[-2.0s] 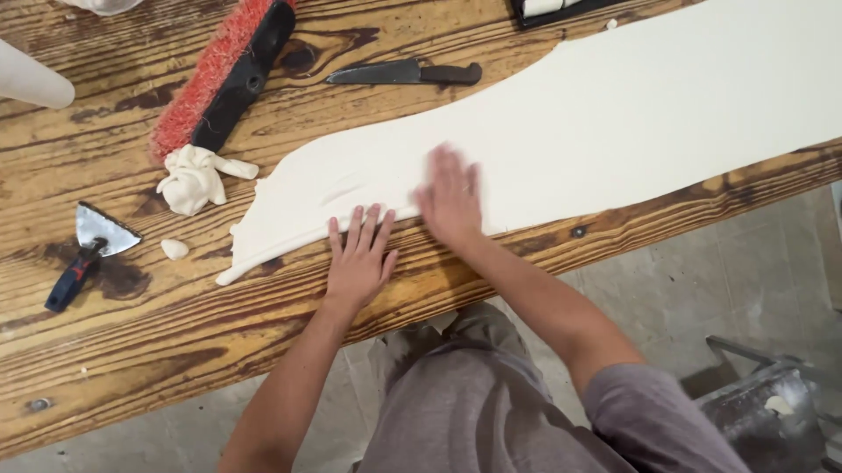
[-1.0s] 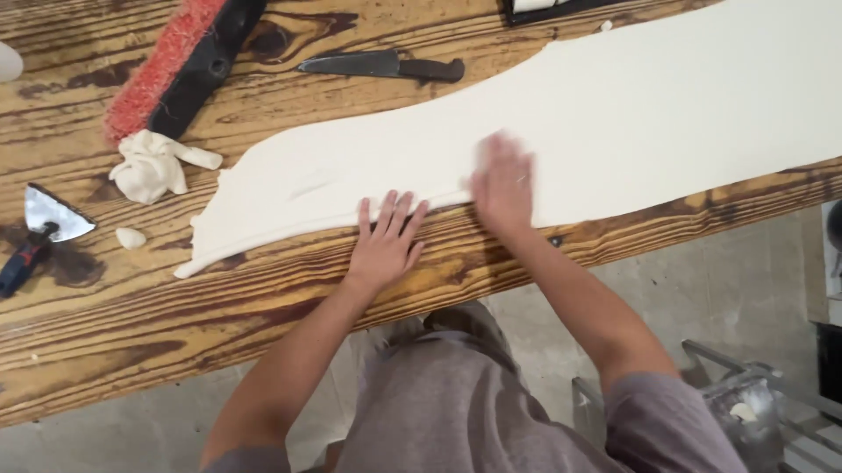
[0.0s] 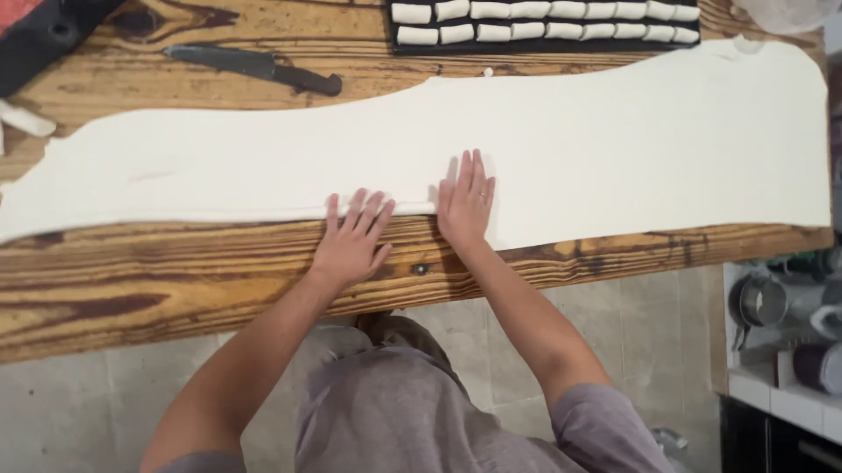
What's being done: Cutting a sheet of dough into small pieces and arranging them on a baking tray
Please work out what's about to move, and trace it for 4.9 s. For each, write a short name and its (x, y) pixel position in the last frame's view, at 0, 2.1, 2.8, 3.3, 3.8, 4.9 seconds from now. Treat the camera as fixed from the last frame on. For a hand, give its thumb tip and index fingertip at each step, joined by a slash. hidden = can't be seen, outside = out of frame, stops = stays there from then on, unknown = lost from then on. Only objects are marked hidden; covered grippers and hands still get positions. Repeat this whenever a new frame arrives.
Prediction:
long white dough sheet: (454, 151) (557, 138) (555, 127) (574, 135) (598, 131) (649, 128)
left hand: (392, 252)/(399, 209) (541, 236)/(545, 207) (582, 226)/(600, 196) (612, 219)/(619, 183) (671, 224)/(685, 188) (753, 211)/(760, 176)
right hand: (433, 196)/(452, 165) (591, 185)/(594, 154) (640, 208)/(633, 176) (673, 179)/(675, 148) (724, 196)/(710, 171) (777, 181)/(782, 155)

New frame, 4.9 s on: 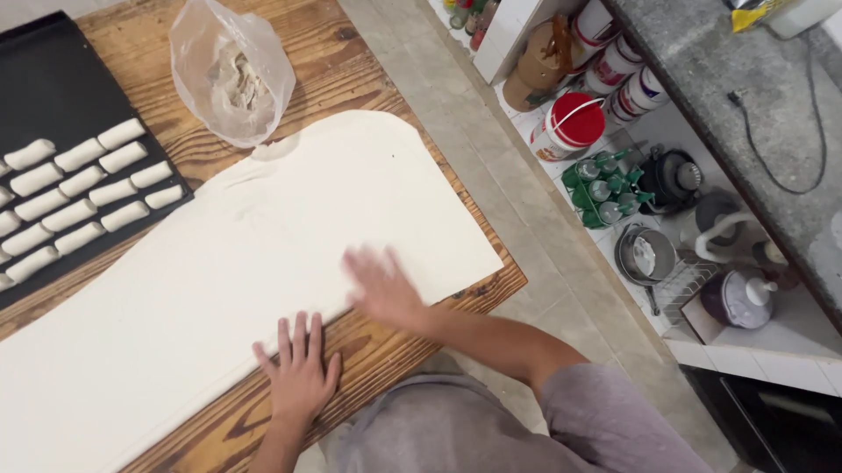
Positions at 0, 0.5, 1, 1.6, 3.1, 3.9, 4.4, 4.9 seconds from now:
long white dough sheet: (197, 309) (191, 315) (195, 305) (204, 307) (146, 329) stops
left hand: (339, 355)/(318, 316) (392, 325)/(380, 286) (416, 302)/(405, 263) (441, 298)/(432, 262) outside outside outside unknown
right hand: (350, 305)/(346, 269) (393, 283)/(389, 252) (426, 248)/(430, 214) (465, 253)/(462, 224) outside outside outside outside

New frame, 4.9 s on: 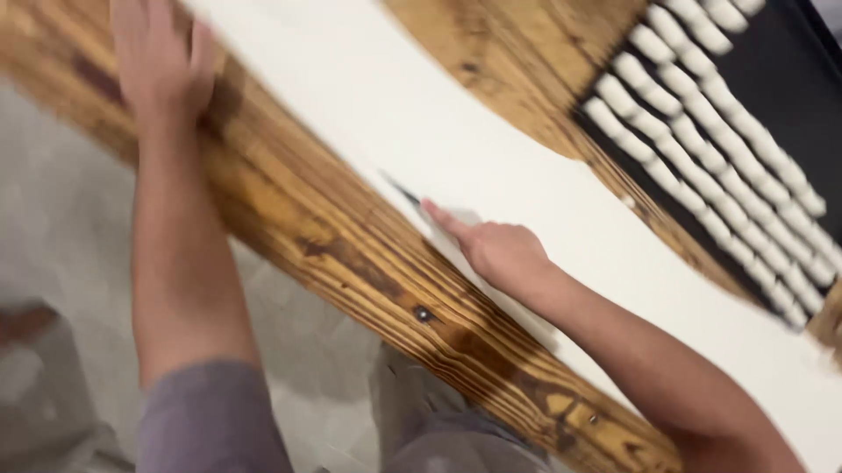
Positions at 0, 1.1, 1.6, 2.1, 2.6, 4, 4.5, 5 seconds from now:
black kitchen knife: (421, 205) outside outside outside outside outside (447, 408) (251, 176)
small dough scrap: hidden hidden hidden outside outside outside (217, 339) outside
right hand: (469, 236)/(431, 199) outside outside outside outside outside (442, 425)/(457, 375) (238, 210)/(262, 149)

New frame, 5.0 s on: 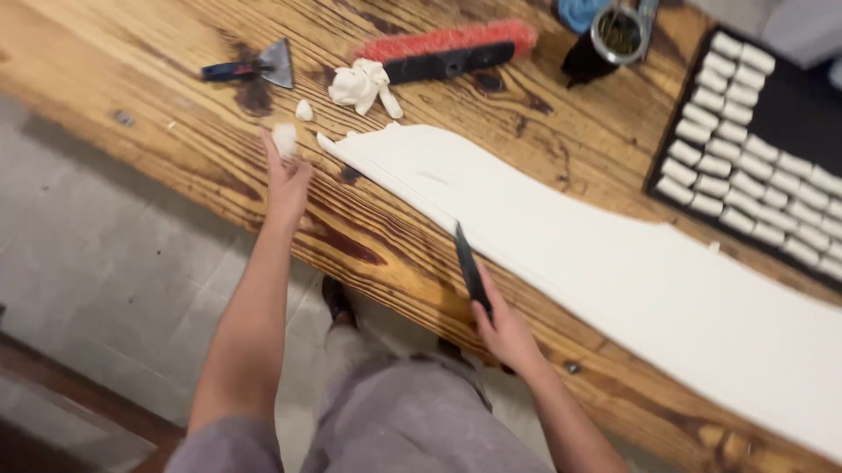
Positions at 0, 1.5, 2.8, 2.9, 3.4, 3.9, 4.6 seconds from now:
black kitchen knife: (475, 281) (409, 198) (599, 330) (629, 343) (718, 407) (766, 438) outside
small dough scrap: (284, 139) (247, 64) hidden hidden hidden hidden hidden
left hand: (315, 167)/(275, 136) (346, 201)/(354, 187) (433, 278)/(442, 259) (461, 302)/(469, 284) (502, 330)/(502, 308) (526, 331)/(526, 315) outside/(689, 449)
right hand: (472, 305)/(477, 262) (386, 248)/(407, 214) (583, 380)/(602, 340) (597, 390)/(613, 350) (692, 456)/(707, 412) outside/(767, 446) outside

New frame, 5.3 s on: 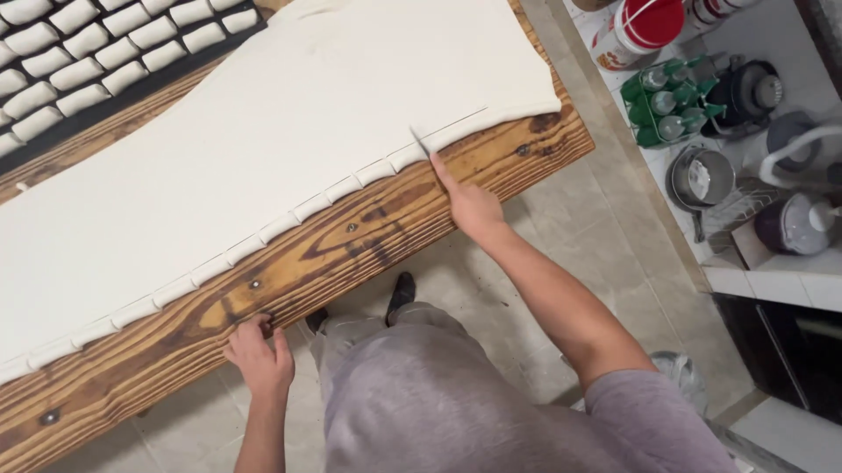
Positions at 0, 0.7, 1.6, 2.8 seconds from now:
black kitchen knife: (426, 150) (508, 126) (590, 114) (538, 115)
small cut dough piece: hidden hidden (561, 91) (497, 164)
left hand: (276, 329)/(268, 316) (426, 216)/(424, 188) (550, 135)/(554, 97) (489, 137)/(492, 141)
right hand: (459, 197)/(433, 149) (530, 161)/(513, 125) (599, 146)/(592, 103) (546, 135)/(549, 96)

